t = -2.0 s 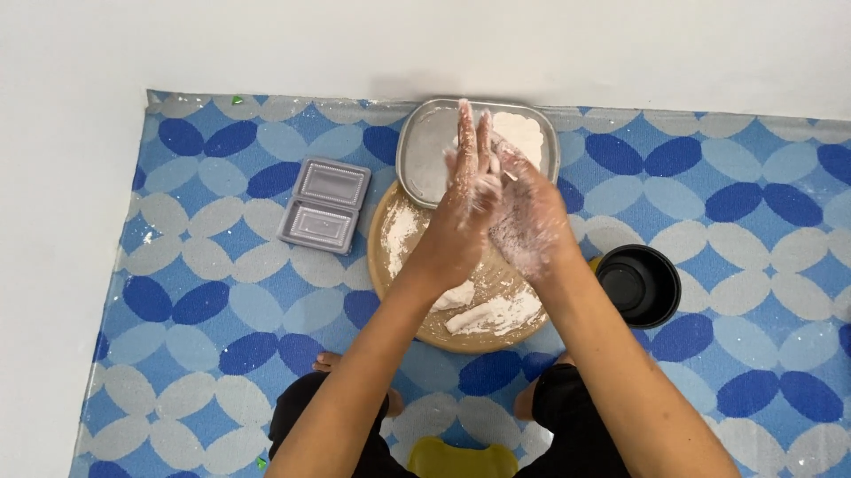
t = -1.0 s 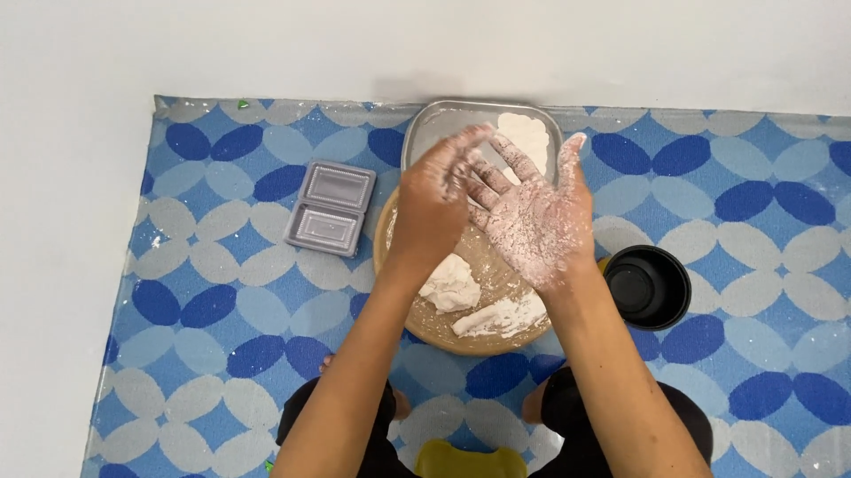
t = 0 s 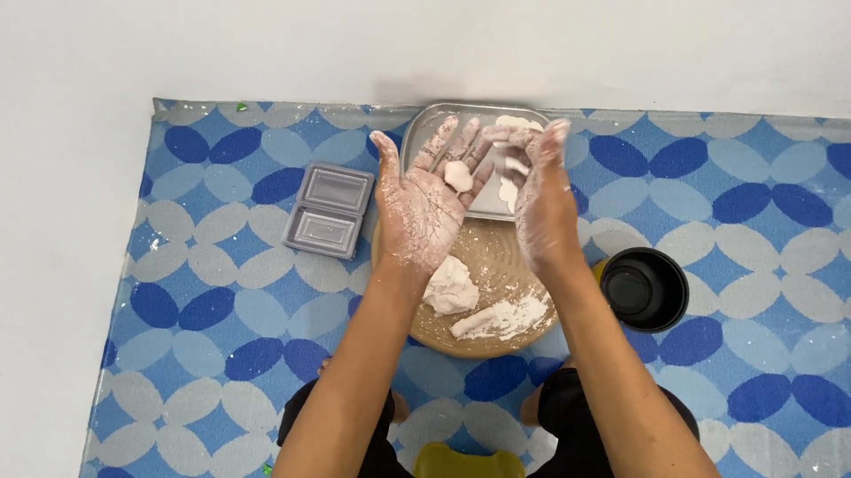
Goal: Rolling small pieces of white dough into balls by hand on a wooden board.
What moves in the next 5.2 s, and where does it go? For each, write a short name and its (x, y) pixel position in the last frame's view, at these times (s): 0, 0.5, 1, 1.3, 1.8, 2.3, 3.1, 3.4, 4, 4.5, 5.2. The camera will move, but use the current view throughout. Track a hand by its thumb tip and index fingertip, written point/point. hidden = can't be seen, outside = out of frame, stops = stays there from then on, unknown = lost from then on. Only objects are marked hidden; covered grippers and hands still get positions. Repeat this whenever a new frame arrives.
small white dough ball: (457, 175) hidden hidden hidden (502, 168) (498, 175) (499, 179) (499, 180) (493, 169) (493, 188) (509, 178)
left hand: (366, 137)/(449, 120) (423, 158)/(474, 143) (427, 146)/(461, 119) (428, 136)/(457, 136) (483, 168)/(488, 161) (511, 190)/(491, 175) (476, 183)/(478, 169) (484, 180)/(496, 175) (477, 189)/(490, 173) (486, 201)/(497, 174) (495, 204)/(514, 169)
right hand: (558, 123)/(508, 120) (444, 222)/(470, 133) (475, 199)/(474, 133) (473, 189)/(468, 127) (504, 188)/(507, 161) (502, 190)/(498, 157) (491, 198)/(492, 135) (489, 195)/(494, 166) (500, 199)/(484, 141) (520, 204)/(507, 177) (516, 176)/(527, 163)

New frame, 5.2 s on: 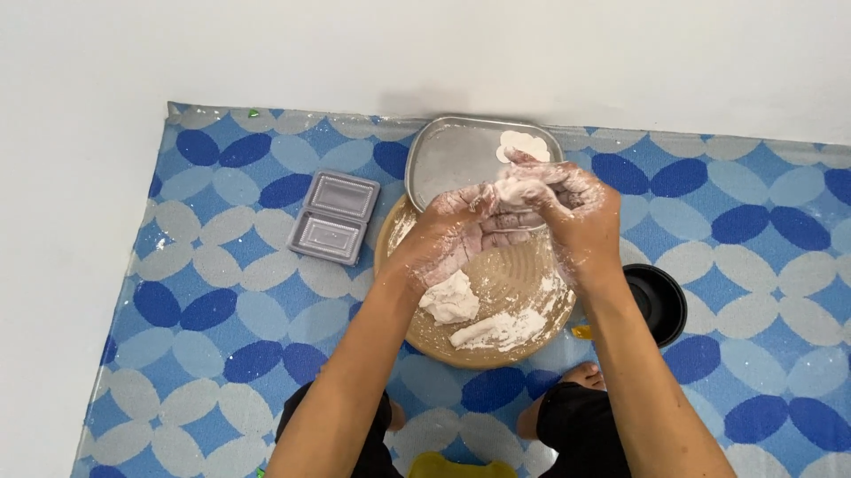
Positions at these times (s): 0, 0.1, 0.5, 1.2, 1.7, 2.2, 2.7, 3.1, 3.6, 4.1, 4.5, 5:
small white dough ball: (509, 191) (508, 192) (498, 197) (488, 186) (509, 203) (493, 187) (509, 197) (494, 188) (513, 194) (488, 184) (504, 196) (483, 188)
left hand: (495, 216)/(514, 184) (486, 208)/(507, 174) (496, 207)/(501, 187) (480, 203)/(491, 177) (514, 206)/(520, 192) (493, 206)/(495, 178) (490, 212)/(512, 193) (499, 212)/(500, 184) (503, 216)/(513, 194) (486, 194)/(492, 175) (488, 212)/(497, 185) (477, 196)/(484, 175)
right hand: (515, 187)/(526, 178) (541, 168)/(523, 164) (496, 230)/(496, 173) (547, 190)/(510, 185) (514, 200)/(520, 184) (535, 192)/(489, 170) (518, 202)/(532, 193) (531, 206)/(497, 171) (514, 201)/(519, 186) (510, 184)/(507, 128) (491, 207)/(499, 180) (494, 212)/(491, 161)

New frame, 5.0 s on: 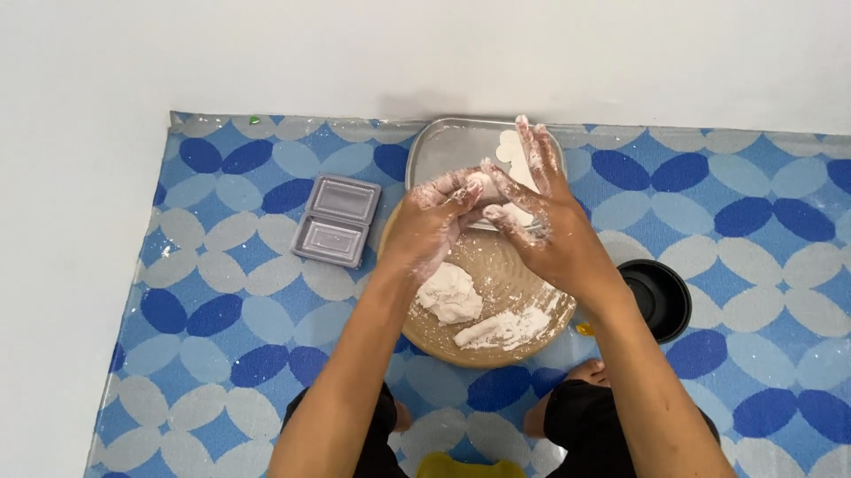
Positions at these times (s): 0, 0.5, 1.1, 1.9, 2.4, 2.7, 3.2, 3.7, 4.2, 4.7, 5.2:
small white dough ball: (480, 186) (495, 192) (482, 193) (488, 193) (499, 198) (500, 194) (497, 245) (480, 247) (492, 248) (497, 223) (492, 189)
left hand: (474, 194)/(481, 172) (483, 201)/(493, 175) (474, 198)/(481, 187) (488, 199)/(500, 192) (447, 189)/(489, 186) (429, 157)/(495, 178) (453, 166)/(513, 183) (418, 178)/(505, 165) (415, 175)/(503, 159) (485, 205)/(481, 154) (475, 184)/(478, 157)
right hand: (489, 209)/(485, 158) (494, 199)/(491, 184) (501, 235)/(503, 168) (486, 231)/(505, 150) (506, 198)/(505, 188) (493, 178)/(496, 174) (507, 190)/(484, 119) (564, 174)/(508, 103) (524, 170)/(474, 113) (561, 128)/(548, 91) (480, 205)/(501, 167)

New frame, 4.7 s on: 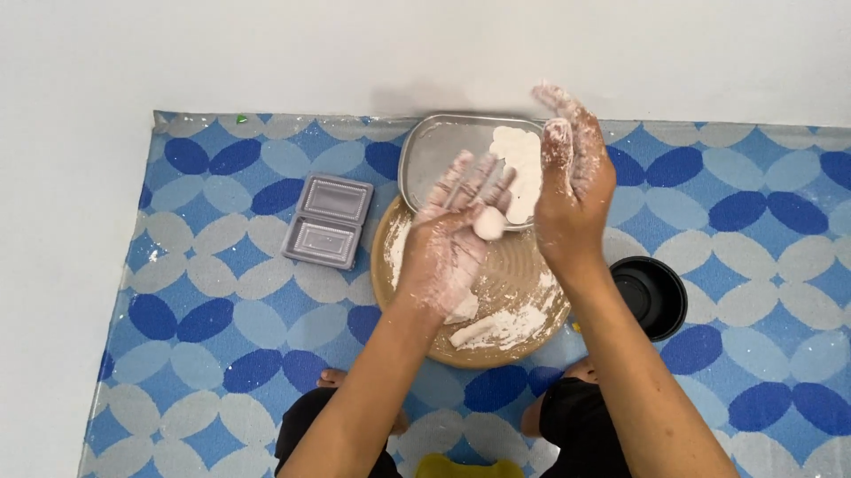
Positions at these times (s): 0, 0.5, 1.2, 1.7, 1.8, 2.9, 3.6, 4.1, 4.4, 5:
small white dough ball: (489, 223) (484, 188) (465, 190) (486, 198) (489, 196) (503, 190) (460, 202) (477, 211) (530, 174) (507, 187)
left hand: (477, 205)/(472, 150) (467, 183)/(469, 153) (465, 190)/(464, 173) (487, 203)/(486, 162) (491, 203)/(486, 162) (410, 143)/(493, 152) (444, 147)/(484, 133) (411, 148)/(496, 149) (497, 185)/(480, 123) (490, 204)/(500, 172)
right hand: (557, 127)/(543, 85) (472, 206)/(494, 166) (468, 227)/(504, 139) (482, 210)/(484, 172) (484, 202)/(492, 172) (513, 195)/(515, 178) (484, 209)/(474, 183) (460, 230)/(465, 177) (518, 179)/(521, 175) (509, 176)/(502, 164)

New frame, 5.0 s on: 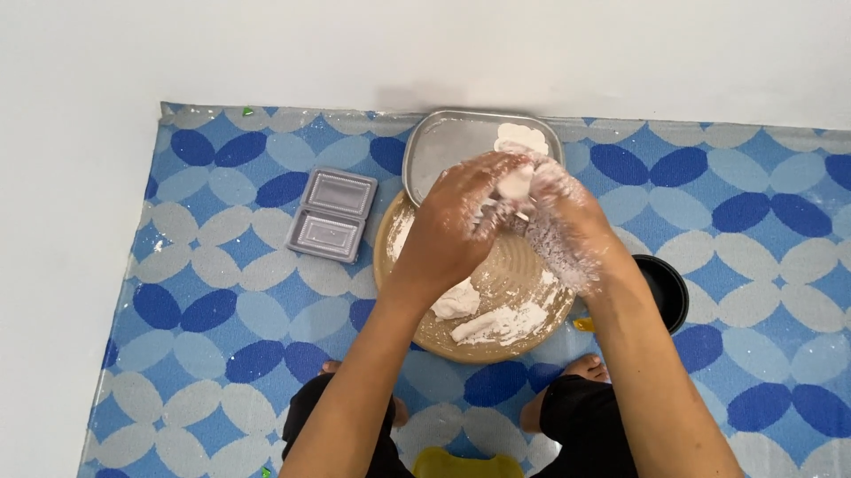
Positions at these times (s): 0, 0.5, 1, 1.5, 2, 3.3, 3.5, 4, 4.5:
small white dough ball: (515, 182) (517, 176) (497, 181) (512, 189) (488, 185) (517, 185) (509, 186) (488, 174) (501, 193)
left hand: (498, 198)/(509, 166) (487, 184)/(510, 181) (484, 187)/(482, 162) (485, 208)/(499, 176) (503, 203)/(494, 181) (486, 209)/(513, 180) (491, 207)/(502, 184) (502, 190)/(501, 182) (478, 218)/(510, 186)
right hand: (517, 169)/(510, 161) (520, 174)/(530, 158) (496, 204)/(538, 118) (514, 185)/(528, 166) (501, 228)/(498, 170) (513, 193)/(525, 175) (515, 185)/(523, 171) (491, 224)/(499, 144) (524, 206)/(519, 174)

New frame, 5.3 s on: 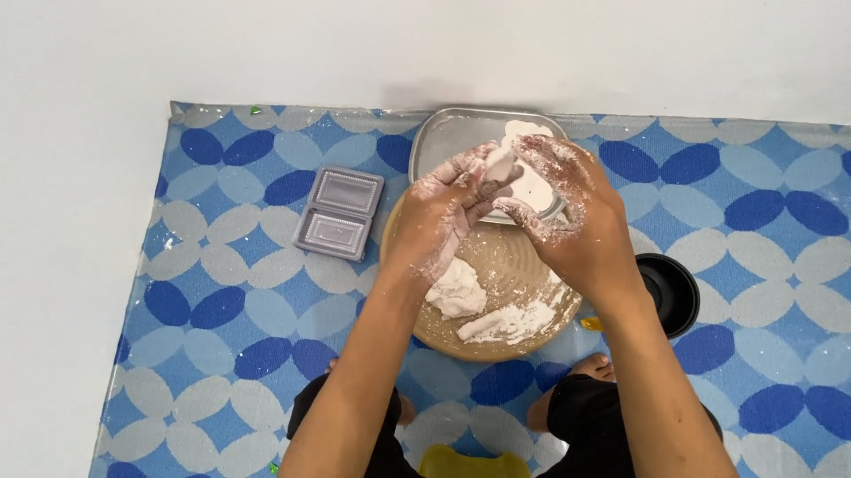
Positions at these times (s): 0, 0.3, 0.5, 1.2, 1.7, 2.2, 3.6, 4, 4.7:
small white dough ball: (499, 163) (516, 178) (499, 184) (490, 180) (511, 182) (493, 193) (483, 167) (495, 185) (498, 171)
left hand: (479, 172)/(492, 152) (490, 198)/(501, 190) (503, 197)/(510, 177) (489, 189)/(492, 166) (487, 215)/(506, 175) (487, 199)/(497, 165) (482, 176)/(480, 154) (494, 208)/(495, 181) (492, 188)/(495, 162)
right hand: (513, 207)/(521, 154) (519, 205)/(520, 153) (510, 184)/(509, 176) (473, 208)/(506, 121) (508, 184)/(514, 175) (532, 179)/(513, 123) (520, 194)/(520, 161) (493, 237)/(493, 167) (562, 164)/(536, 197)

